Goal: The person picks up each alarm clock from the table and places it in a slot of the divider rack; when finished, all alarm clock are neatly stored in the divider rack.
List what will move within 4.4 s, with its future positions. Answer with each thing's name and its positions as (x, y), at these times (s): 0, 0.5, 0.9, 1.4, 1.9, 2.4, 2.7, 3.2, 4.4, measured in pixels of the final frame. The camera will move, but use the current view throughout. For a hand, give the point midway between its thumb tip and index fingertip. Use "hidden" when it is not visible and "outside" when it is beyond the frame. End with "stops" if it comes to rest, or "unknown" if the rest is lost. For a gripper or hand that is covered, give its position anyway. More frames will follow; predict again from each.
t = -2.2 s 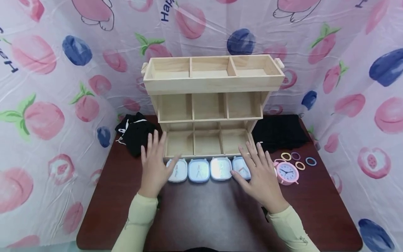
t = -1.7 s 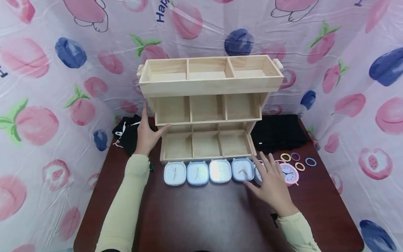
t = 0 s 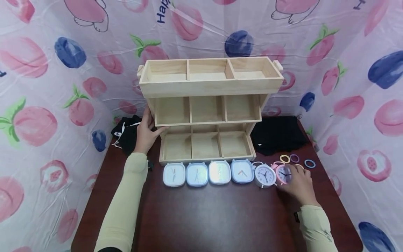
pink round alarm clock: (285, 174) (287, 174) (281, 162) (258, 151) (238, 144) (232, 144) (231, 145) (229, 145) (233, 146)
right hand: (285, 176) (288, 174) (283, 162) (261, 156) (241, 148) (235, 145) (234, 148) (234, 152) (261, 177)

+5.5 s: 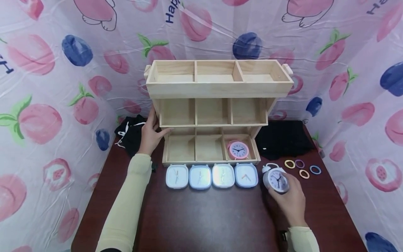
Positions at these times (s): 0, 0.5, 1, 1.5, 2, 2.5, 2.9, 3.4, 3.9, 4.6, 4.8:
white round alarm clock: (277, 180) (255, 166) (230, 153) (211, 150) stops
blue square alarm clock: (246, 176) (246, 176) (246, 176) (246, 176) (246, 176) (246, 176) (246, 176) (244, 176) (245, 177) (244, 184) (245, 184)
right hand: (279, 180) (258, 168) (232, 158) (214, 153) (211, 152) (211, 154) (225, 158) (247, 173) (248, 175) (250, 183) (252, 183)

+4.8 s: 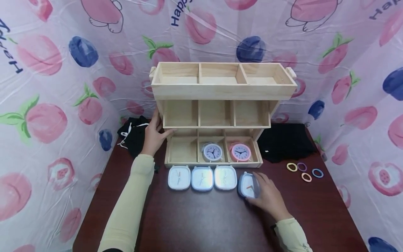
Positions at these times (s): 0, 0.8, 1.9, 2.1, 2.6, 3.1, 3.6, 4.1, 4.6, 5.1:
blue square alarm clock: (249, 185) (221, 162) (179, 148) (179, 149) (179, 151) (184, 152) stops
white square alarm clock: (225, 178) (225, 178) (225, 178) (225, 178) (225, 178) (225, 178) (225, 178) (227, 178) (227, 179) (229, 185)
right hand: (254, 185) (225, 161) (182, 148) (183, 150) (184, 155) (203, 159) (230, 177) (230, 181) (231, 179) (232, 185)

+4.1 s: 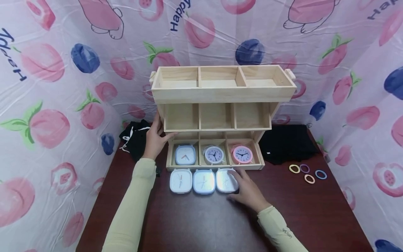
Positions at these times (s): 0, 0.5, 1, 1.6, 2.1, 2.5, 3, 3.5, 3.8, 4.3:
white square alarm clock: (227, 181) (227, 181) (230, 188) (235, 180) (255, 134) (252, 114) stops
right hand: (231, 183) (233, 182) (234, 188) (239, 181) (259, 139) (256, 118) (255, 116) (252, 120) (249, 128) (217, 168)

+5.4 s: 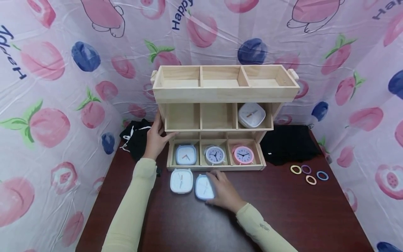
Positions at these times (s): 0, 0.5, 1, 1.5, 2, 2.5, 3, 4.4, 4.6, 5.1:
blue square alarm clock: (205, 187) (209, 188) (217, 157) (221, 119) (216, 114) stops
white square alarm clock: (181, 181) (181, 181) (181, 181) (181, 181) (181, 181) (181, 181) (181, 181) (180, 182) (182, 185) (184, 193)
right hand: (210, 187) (214, 187) (221, 162) (224, 126) (219, 120) (218, 122) (213, 134) (186, 184) (188, 186) (189, 194)

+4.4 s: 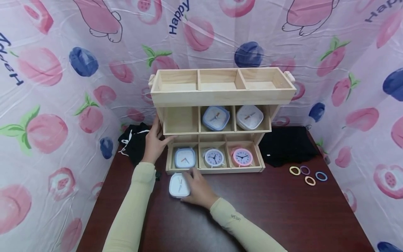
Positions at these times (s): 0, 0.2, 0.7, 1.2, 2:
white square alarm clock: (179, 185) (181, 188) (183, 196) (185, 174) (179, 118)
right hand: (185, 187) (187, 189) (189, 197) (191, 180) (182, 125)

